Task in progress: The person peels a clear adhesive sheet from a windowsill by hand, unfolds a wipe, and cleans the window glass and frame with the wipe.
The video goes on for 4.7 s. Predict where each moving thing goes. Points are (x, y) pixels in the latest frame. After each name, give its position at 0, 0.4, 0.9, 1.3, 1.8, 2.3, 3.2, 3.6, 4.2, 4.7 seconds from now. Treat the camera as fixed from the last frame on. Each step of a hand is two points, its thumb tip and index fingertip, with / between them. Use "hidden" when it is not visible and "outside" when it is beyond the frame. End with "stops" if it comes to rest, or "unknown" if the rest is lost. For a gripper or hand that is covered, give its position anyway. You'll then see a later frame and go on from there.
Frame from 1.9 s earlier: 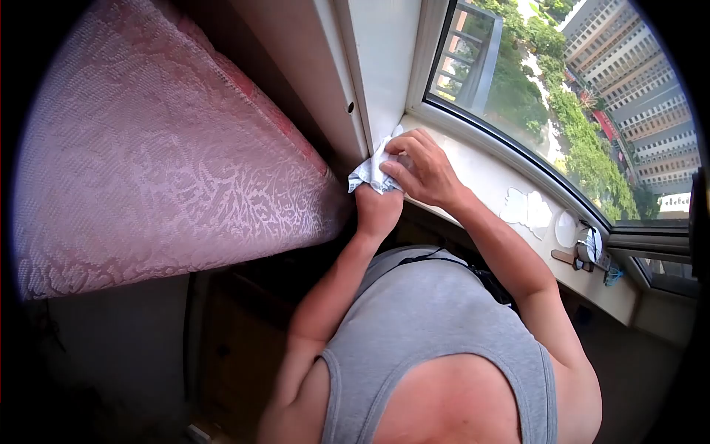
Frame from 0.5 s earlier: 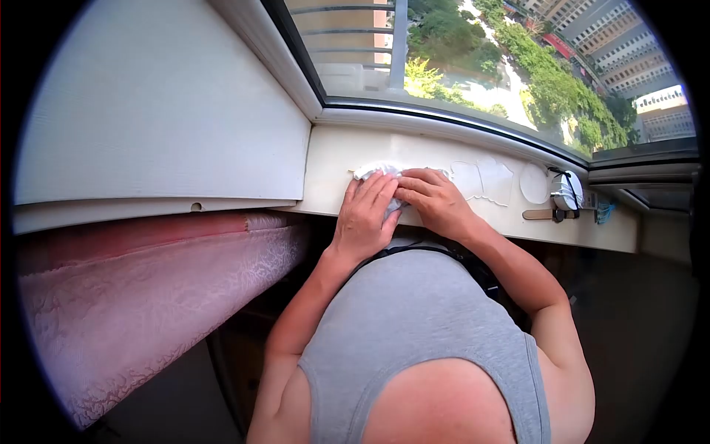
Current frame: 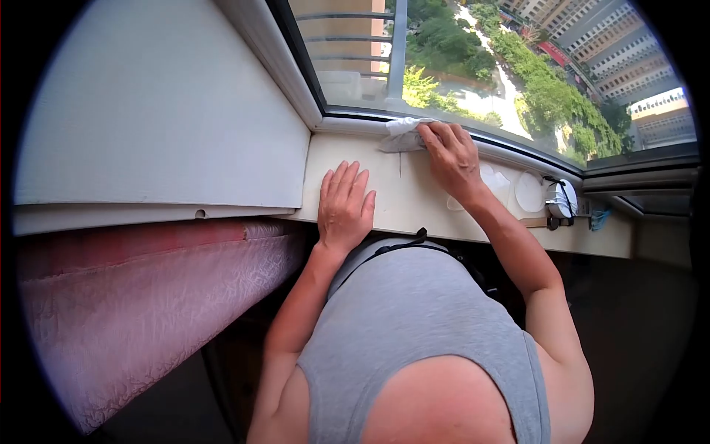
white wipe with green print: (406, 133) (374, 129) (385, 128) (464, 54) (415, 93) (398, 130) (417, 147) (419, 157) (435, 188) (438, 165)
left hand: (369, 194)/(365, 170) (386, 196)/(392, 172) (411, 191)/(416, 171) (398, 185)/(403, 168) (390, 162)/(384, 127) (391, 140)/(379, 135) (395, 190)/(392, 157) (402, 196)/(385, 172) (334, 196)/(353, 171) (366, 174)/(365, 140)
right hand: (431, 143)/(419, 126) (400, 143)/(388, 127) (412, 142)/(403, 124) (492, 72)/(489, 48) (440, 115)/(432, 98) (413, 161)/(405, 140) (431, 165)/(426, 139) (442, 166)/(435, 146) (496, 150)/(478, 138) (504, 127)/(501, 114)

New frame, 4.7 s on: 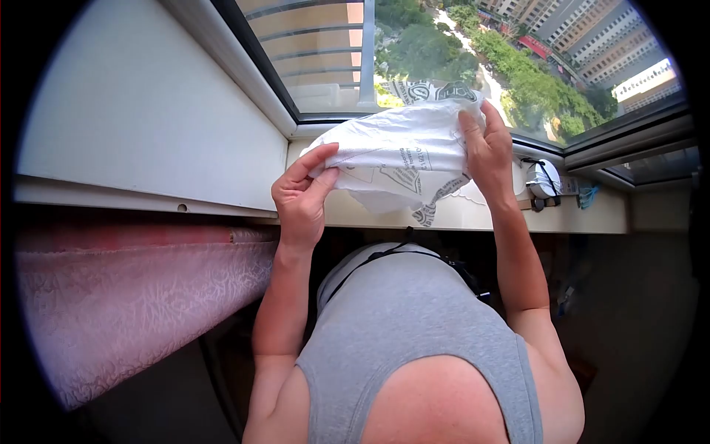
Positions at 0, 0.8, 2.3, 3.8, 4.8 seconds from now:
white wipe with green print: (402, 153) (419, 9) outside outside (553, 5)
left hand: (334, 169)/(329, 138) (371, 12)/outside (476, 10)/outside (425, 12)/outside outside
right hand: (463, 110)/(462, 99) (515, 20)/(528, 13) outside outside unknown

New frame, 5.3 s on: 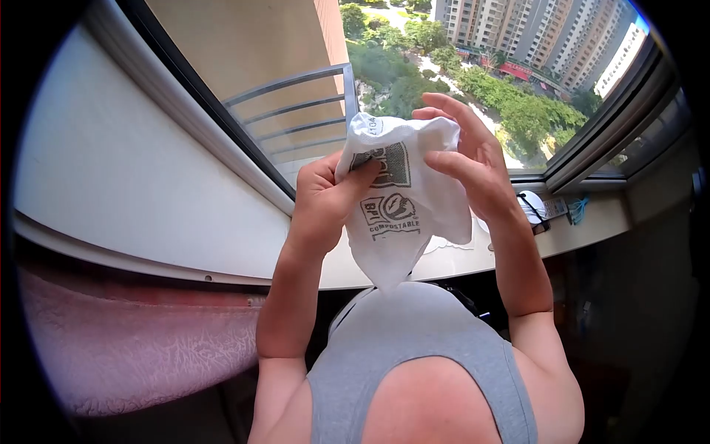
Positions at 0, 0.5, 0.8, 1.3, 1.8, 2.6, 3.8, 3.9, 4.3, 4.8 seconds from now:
white wipe with green print: (402, 189) (385, 206) (381, 214) (390, 194) (401, 101) (418, 172) (398, 197) (414, 172) (423, 105) (403, 38)
left hand: (375, 165)/(382, 153) (378, 219)/(381, 200) (366, 217)/(345, 181) (358, 199)/(357, 187) (385, 105)/(366, 84) (383, 199)/(381, 166) (377, 204)/(385, 179) (383, 192)/(386, 158) (385, 190)/(389, 182) (378, 206)/(378, 200)
right hand: (426, 152)/(420, 110) (417, 178)/(395, 178) (406, 199)/(406, 170) (413, 218)/(417, 184) (415, 109)/(436, 82) (415, 183)/(410, 156) (408, 209)/(393, 194) (424, 191)/(414, 170) (435, 112)/(425, 98) (433, 51)/(410, 23)

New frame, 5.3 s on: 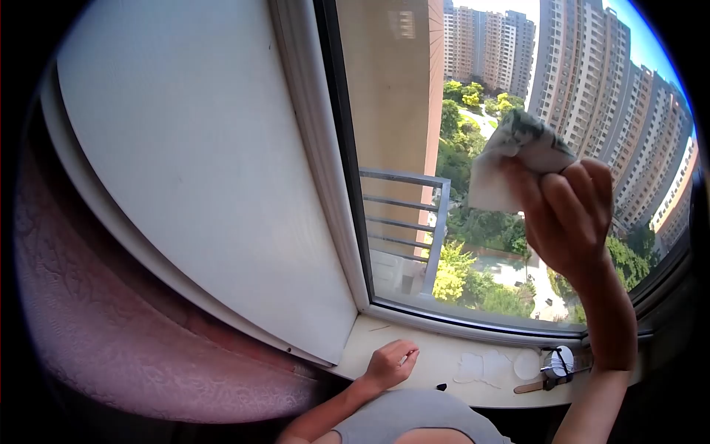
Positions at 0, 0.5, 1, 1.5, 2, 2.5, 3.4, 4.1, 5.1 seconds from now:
white wipe with green print: (514, 161) (413, 133) (386, 151) (427, 218) (528, 268) (536, 260) hidden hidden (461, 328)
right hand: (533, 164)/(522, 145) (424, 139)/(417, 134) (399, 146)/(395, 146) (429, 222)/(432, 221) (530, 270)/(525, 261) (535, 261)/(533, 258) unknown

